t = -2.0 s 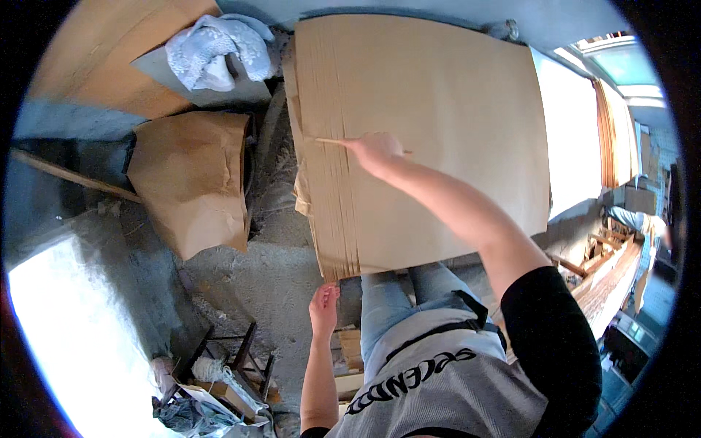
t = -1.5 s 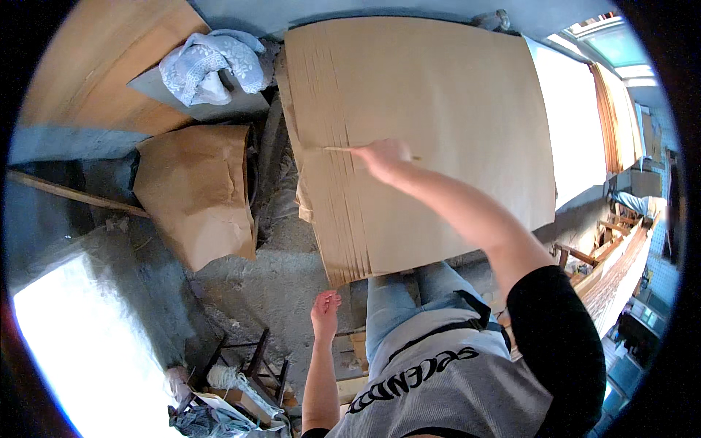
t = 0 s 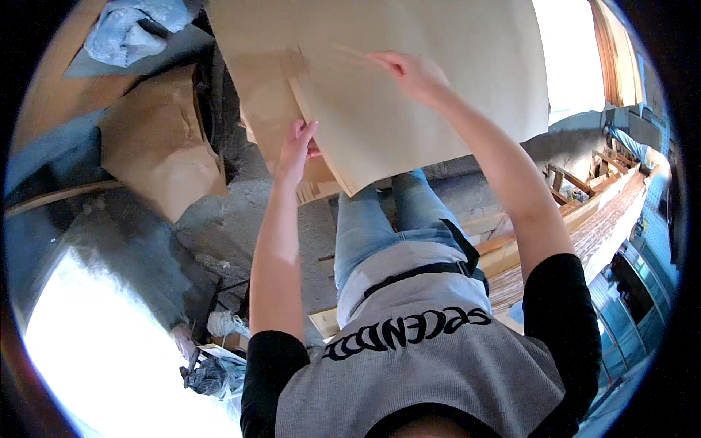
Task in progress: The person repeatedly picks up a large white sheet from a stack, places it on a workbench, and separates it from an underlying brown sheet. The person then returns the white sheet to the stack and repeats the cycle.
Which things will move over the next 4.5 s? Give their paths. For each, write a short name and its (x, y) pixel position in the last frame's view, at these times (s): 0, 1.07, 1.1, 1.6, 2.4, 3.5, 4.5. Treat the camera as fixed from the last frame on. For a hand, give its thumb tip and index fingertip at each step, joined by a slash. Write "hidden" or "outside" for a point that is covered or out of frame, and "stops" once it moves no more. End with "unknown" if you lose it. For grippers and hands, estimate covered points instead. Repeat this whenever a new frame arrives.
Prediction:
thin wooden stick: (375, 61) (510, 121) (509, 119) (467, 135) (462, 133) (548, 107) (360, 182)
bunch of large brown paper sheets: (422, 71) (444, 87) (440, 84) (417, 77) (434, 65) (422, 41) (310, 110)
large white sheet: (572, 55) (572, 55) (572, 55) (572, 55) (572, 55) (568, 46) (459, 69)
left hand: (314, 125)/(315, 122) (392, 170)/(396, 169) (392, 170)/(397, 169) (410, 161)/(411, 165) (391, 166)/(394, 164) (376, 176)/(378, 183) (399, 181)/(400, 184)
right hand: (394, 71)/(382, 62) (515, 124)/(506, 116) (516, 125)/(507, 117) (472, 140)/(456, 131) (467, 140)/(465, 134) (544, 103)/(545, 105) (371, 184)/(367, 174)

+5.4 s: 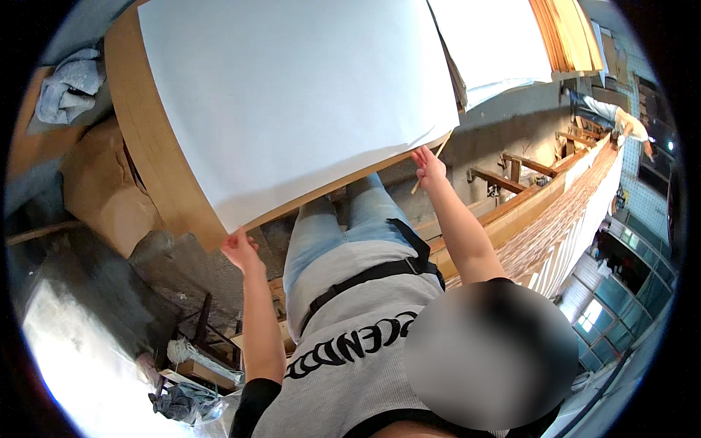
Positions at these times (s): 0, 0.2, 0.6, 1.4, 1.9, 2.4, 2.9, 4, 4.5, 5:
thin wooden stick: (430, 162) (430, 156) (440, 158) (440, 160) (441, 160) (415, 172) (407, 171) (592, 190) (615, 217) (648, 240)
bunch of large brown paper sheets: (170, 164) (166, 167) (180, 166) (192, 187) (179, 179) (151, 159) (144, 134) (609, 166) (649, 167) (658, 172)
large white sheet: (296, 93) (305, 96) (283, 100) (274, 119) (284, 121) (298, 101) (328, 85) (623, 49) (609, 133) (617, 190)
left hand: (239, 227)/(237, 234) (223, 222)/(222, 227) (233, 225)/(236, 230) (232, 231)/(236, 233) (234, 231)/(239, 231) (232, 223)/(242, 222) (214, 232)/(225, 231) unknown
right hand: (425, 146)/(422, 149) (426, 138)/(423, 142) (438, 142)/(436, 145) (433, 147)/(432, 148) (427, 153)/(425, 158) (407, 158)/(407, 167) (399, 164)/(396, 172) (591, 188)/(584, 182) (624, 212)/(623, 202) (658, 254)/(657, 247)

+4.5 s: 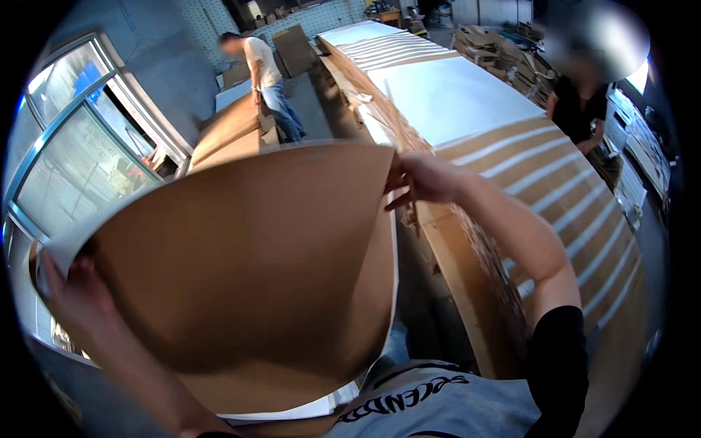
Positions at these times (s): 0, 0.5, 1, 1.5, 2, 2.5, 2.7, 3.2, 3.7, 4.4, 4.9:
thin wooden stick: (413, 197) outside (415, 63) (433, 127) (442, 179) (438, 177) (441, 178) (441, 180) (443, 186) (440, 176) (438, 177)
bunch of large brown paper sheets: (235, 274) (249, 86) (439, 13) (419, 60) (423, 77) (419, 75) (416, 75) (411, 82) (404, 70) (406, 69) (413, 67)
large white sheet: (279, 411) (434, 198) (466, 133) (476, 109) (469, 125) (465, 128) (459, 124) (455, 126) (471, 163) (449, 134) (451, 131)
right hand: (389, 165)/(372, 178) outside (563, 0)/(562, 2) (470, 148)/(477, 158) (447, 170)/(452, 178) (446, 168)/(451, 177) (447, 170)/(451, 178) (450, 173)/(451, 179) (448, 179)/(448, 187) (444, 168)/(444, 177) (440, 166)/(437, 181)

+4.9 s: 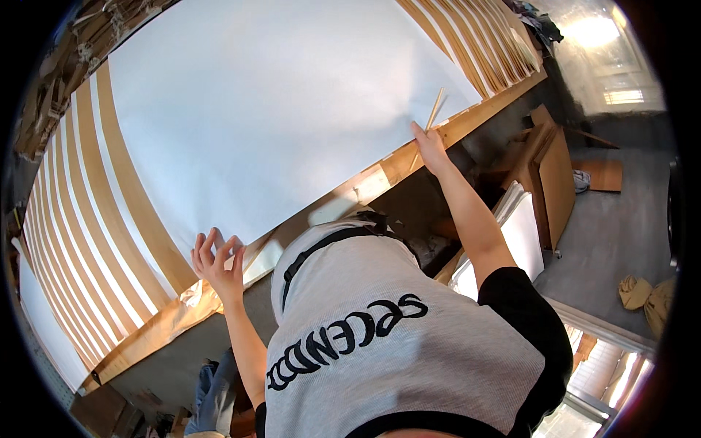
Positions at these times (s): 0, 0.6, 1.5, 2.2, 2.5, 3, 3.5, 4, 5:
thin wooden stick: (427, 129) (437, 131) (444, 159) (465, 207) (486, 193) (530, 154) (542, 133) (553, 168) (558, 165)
bunch of large brown paper sheets: (129, 186) (133, 172) (127, 164) hidden hidden hidden hidden hidden hidden
large white sheet: (274, 109) (276, 105) (287, 68) (287, 68) (287, 68) hidden hidden hidden hidden
left hand: (241, 248)/(233, 241) (239, 249)/(232, 243) (233, 252)/(227, 244) (455, 178)/(459, 177) (474, 162)/(473, 164) (523, 120)/(524, 122) (543, 117)/(543, 119) (555, 129)/(555, 131) (554, 131)/(555, 137)
right hand: (414, 125)/(410, 132) (425, 122)/(423, 134) (437, 162)/(438, 168) (467, 211)/(460, 217) (489, 200)/(480, 201) (530, 157)/(526, 156) (544, 134)/(540, 135) (553, 168)/(552, 169) (559, 167)/(559, 168)

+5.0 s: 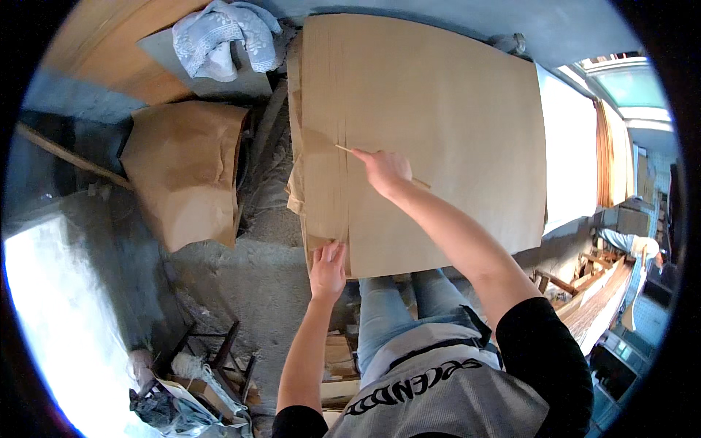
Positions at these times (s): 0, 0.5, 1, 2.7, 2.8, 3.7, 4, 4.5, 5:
thin wooden stick: (381, 165) (409, 190) (415, 220) (548, 218) (545, 217) (573, 190) (461, 191) (389, 257) (502, 269)
bunch of large brown paper sheets: (444, 142) (441, 156) (438, 162) (439, 164) (440, 163) (433, 152) (394, 143) (337, 220) (321, 228)
large white sheet: (570, 148) (570, 148) (570, 148) (558, 166) (558, 165) (575, 164) (527, 177) (451, 149) (455, 175)
left hand: (338, 265)/(343, 247) (337, 269)/(344, 251) (328, 224)/(322, 217) (393, 262)/(393, 263) (394, 262)/(393, 263) (412, 262)/(412, 264) (420, 263)/(420, 265) (428, 266)/(434, 268) (422, 273)/(421, 274)
right hand: (384, 162)/(369, 152) (393, 186)/(379, 172) (407, 217)/(393, 206) (543, 219)/(541, 220) (542, 217)/(541, 217) (573, 181)/(570, 185) (468, 203)/(467, 193) (385, 263)/(383, 251) (498, 254)/(491, 255)

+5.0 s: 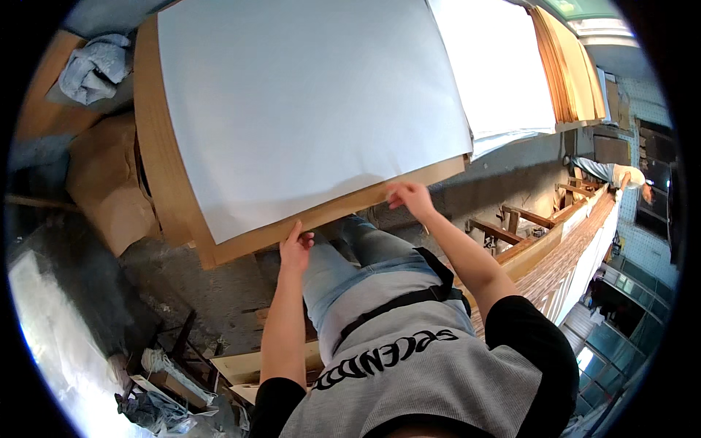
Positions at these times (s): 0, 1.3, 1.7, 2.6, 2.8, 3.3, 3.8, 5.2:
thin wooden stick: (407, 204) (455, 182) (453, 185) (423, 198) (420, 200) (426, 199) (544, 227) (632, 291)
bunch of large brown paper sheets: (181, 197) (194, 199) (195, 199) (166, 156) (172, 139) (171, 108) (539, 193) (656, 228)
large white sheet: (307, 104) (313, 130) (314, 130) (323, 119) (319, 120) (335, 103) (491, 121) hidden
left hand: (298, 224)/(302, 226) (236, 239)/(241, 242) (235, 239)/(240, 242) (243, 228)/(252, 231) (241, 229)/(250, 232) (218, 232)/(227, 232) unknown
right hand: (395, 185)/(389, 188) (450, 165)/(450, 169) (451, 167)/(449, 171) (418, 181)/(416, 191) (416, 183)/(413, 193) (420, 182)/(414, 194) (549, 211)/(537, 214) (641, 300)/(641, 295)

